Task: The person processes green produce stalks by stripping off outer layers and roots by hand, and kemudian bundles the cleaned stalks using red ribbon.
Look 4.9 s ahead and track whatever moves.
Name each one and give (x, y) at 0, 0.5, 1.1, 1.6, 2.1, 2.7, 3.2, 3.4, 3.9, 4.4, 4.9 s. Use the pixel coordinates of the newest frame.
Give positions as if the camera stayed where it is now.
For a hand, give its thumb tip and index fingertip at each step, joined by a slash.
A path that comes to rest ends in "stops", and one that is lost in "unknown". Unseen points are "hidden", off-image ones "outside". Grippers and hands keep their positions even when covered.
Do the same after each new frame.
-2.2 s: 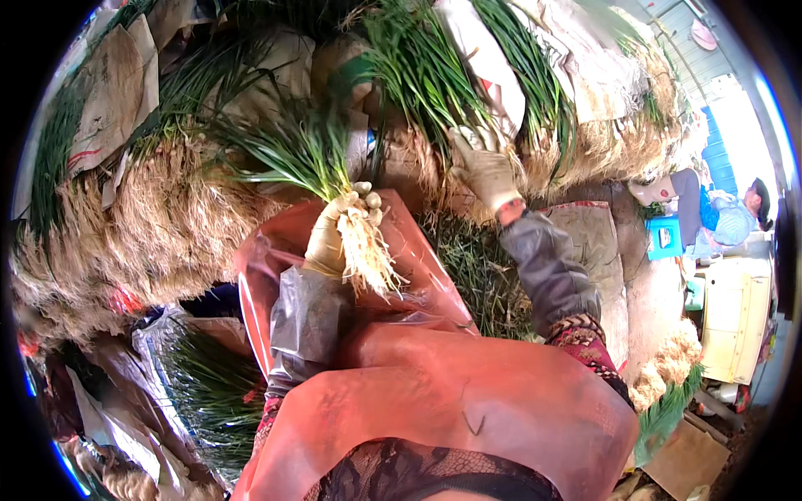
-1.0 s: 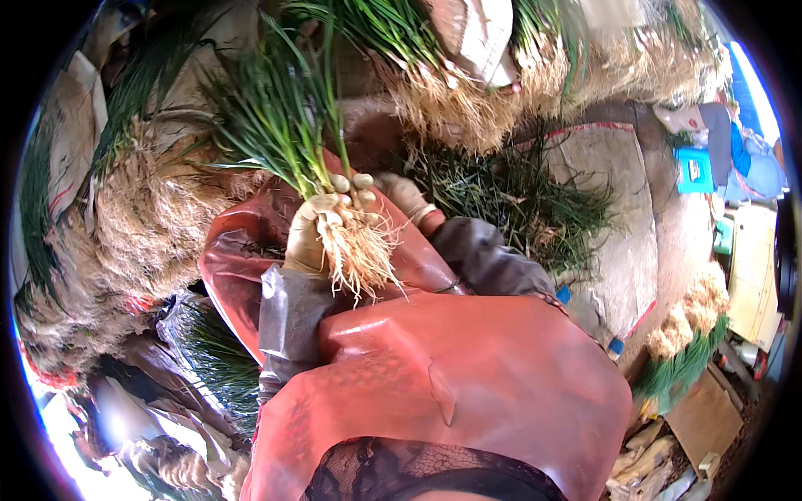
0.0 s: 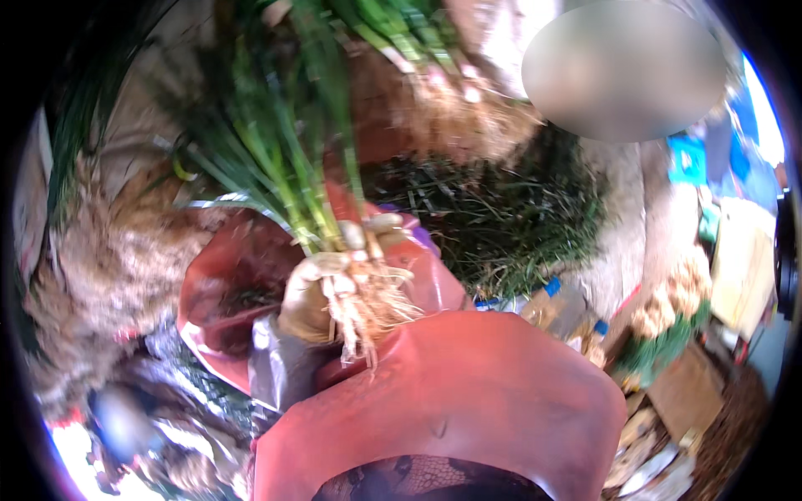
bunch of green onions: (323, 240) (308, 234) (296, 234) (275, 207) (258, 252) (265, 235) (257, 234) (273, 198) (287, 222) (271, 249) (269, 195)
single green onion stalk: (351, 169) (346, 151) (317, 131) hidden hidden hidden hidden hidden hidden hidden hidden
single green onion stalk: hidden hidden hidden hidden hidden hidden hidden (298, 104) (311, 106) (387, 105) hidden
left hand: (337, 263)/(355, 249) (327, 267)/(339, 254) (313, 271)/(333, 258) (286, 222)/(310, 189) (291, 257)/(303, 232) (291, 242)/(304, 230) (279, 236)/(294, 203) (295, 203)/(313, 179) (316, 226)/(339, 210) (297, 260)/(314, 240) (287, 191)/(306, 174)
right hand: (467, 313)/(467, 312) (487, 319)/(486, 315) (374, 214)/(348, 194) (399, 52)/(411, 43) (381, 53)/(393, 52) (325, 118)/(355, 117) (347, 41)/(358, 43) (328, 133)/(327, 140) (319, 148)/(330, 150) (395, 168)/(388, 159) (337, 97)/(367, 88)

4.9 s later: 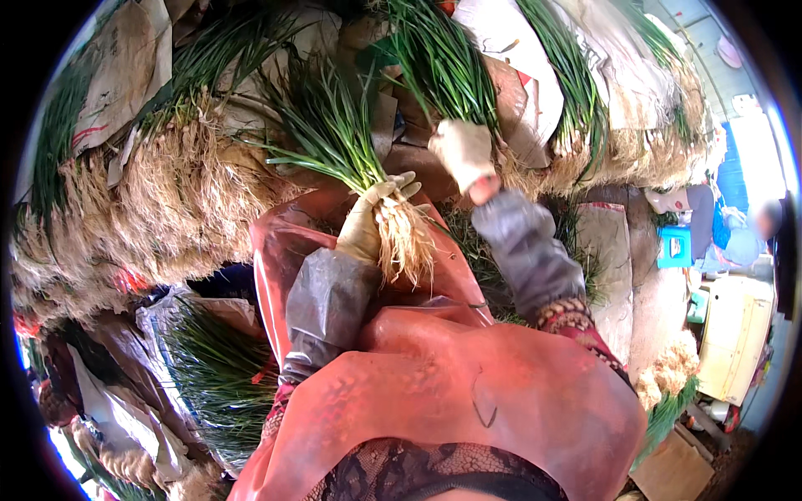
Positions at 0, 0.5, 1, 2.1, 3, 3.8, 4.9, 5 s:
bunch of green onions: (371, 182) (366, 182) (373, 181) (386, 193) (415, 192) (371, 204) (400, 215) (400, 216)
left hand: (387, 181)/(400, 177) (377, 190)/(390, 166) (389, 189)/(400, 179) (407, 202)/(423, 189) (437, 203)/(447, 201) (387, 208)/(408, 197) (415, 224)/(425, 223) (415, 225)/(424, 224)
right hand: (423, 142)/(442, 142) (427, 106)/(431, 95) (429, 76)/(424, 80) (444, 184)/(448, 187) (439, 160)/(450, 160) (430, 167)/(421, 173) (417, 195)/(426, 199) (418, 196)/(425, 200)

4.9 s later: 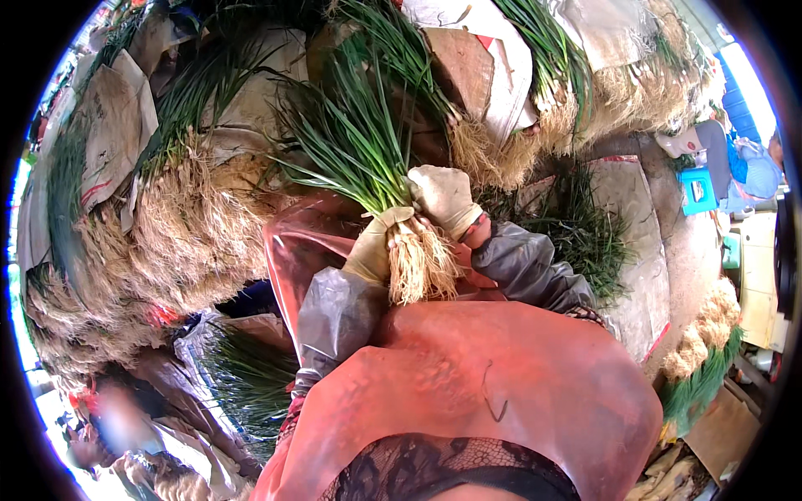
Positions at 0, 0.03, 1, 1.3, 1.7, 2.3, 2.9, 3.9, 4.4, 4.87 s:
bunch of green onions: (390, 203) (390, 204) (368, 215) (369, 198) (376, 189) (400, 187) (369, 198) (358, 206) (371, 207) (358, 213)
single green onion stalk: hidden hidden hidden hidden (430, 125) (424, 127) (407, 140) hidden hidden hidden
left hand: (405, 209)/(417, 207) (406, 210)/(417, 208) (369, 214)/(389, 204) (367, 205)/(388, 193) (382, 196)/(404, 180) (415, 192)/(433, 186) (365, 207)/(385, 194) (355, 216)/(383, 182) (363, 219)/(397, 198) (348, 226)/(384, 205)
right hand: (406, 182)/(417, 184) (407, 182)/(416, 185) (434, 213)/(429, 211) (454, 144)/(467, 126) (443, 151)/(432, 158) (422, 154)/(428, 156) (490, 176)/(499, 175) (455, 114)/(462, 111) (390, 183)/(386, 146) (412, 170)/(419, 170)

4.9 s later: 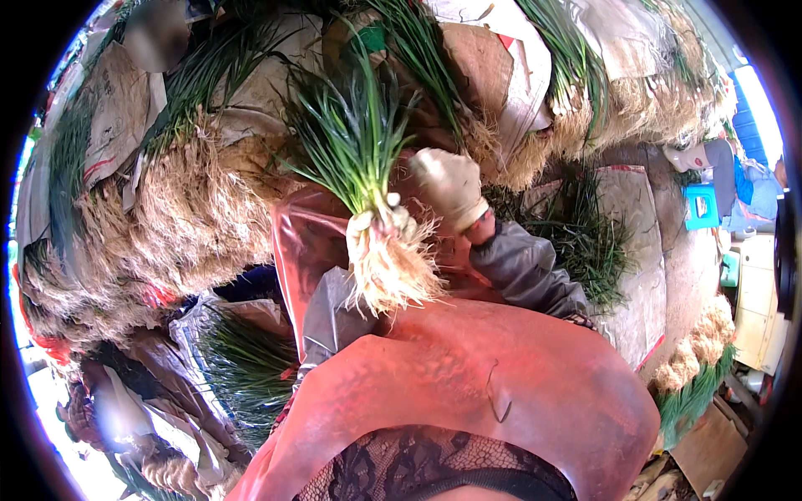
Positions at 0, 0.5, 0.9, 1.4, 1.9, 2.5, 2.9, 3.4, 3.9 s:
bunch of green onions: (370, 203) (370, 212) (363, 216) (389, 194) (398, 189) (373, 187) (378, 193) (381, 195) (382, 176)
left hand: (358, 215)/(396, 196) (357, 223)/(394, 196) (355, 229)/(385, 195) (402, 202)/(421, 192) (400, 190)/(414, 184) (389, 194)/(411, 179) (386, 201)/(405, 190) (385, 204)/(404, 192) (395, 177)/(419, 168)
right hand: (425, 163)/(431, 164) (408, 173)/(404, 135) (585, 222)/(594, 209) (453, 155)/(452, 160) (430, 160)/(428, 162) (452, 129)/(457, 131) (464, 148)/(458, 150) (453, 187)/(450, 180) (449, 122)/(460, 121)

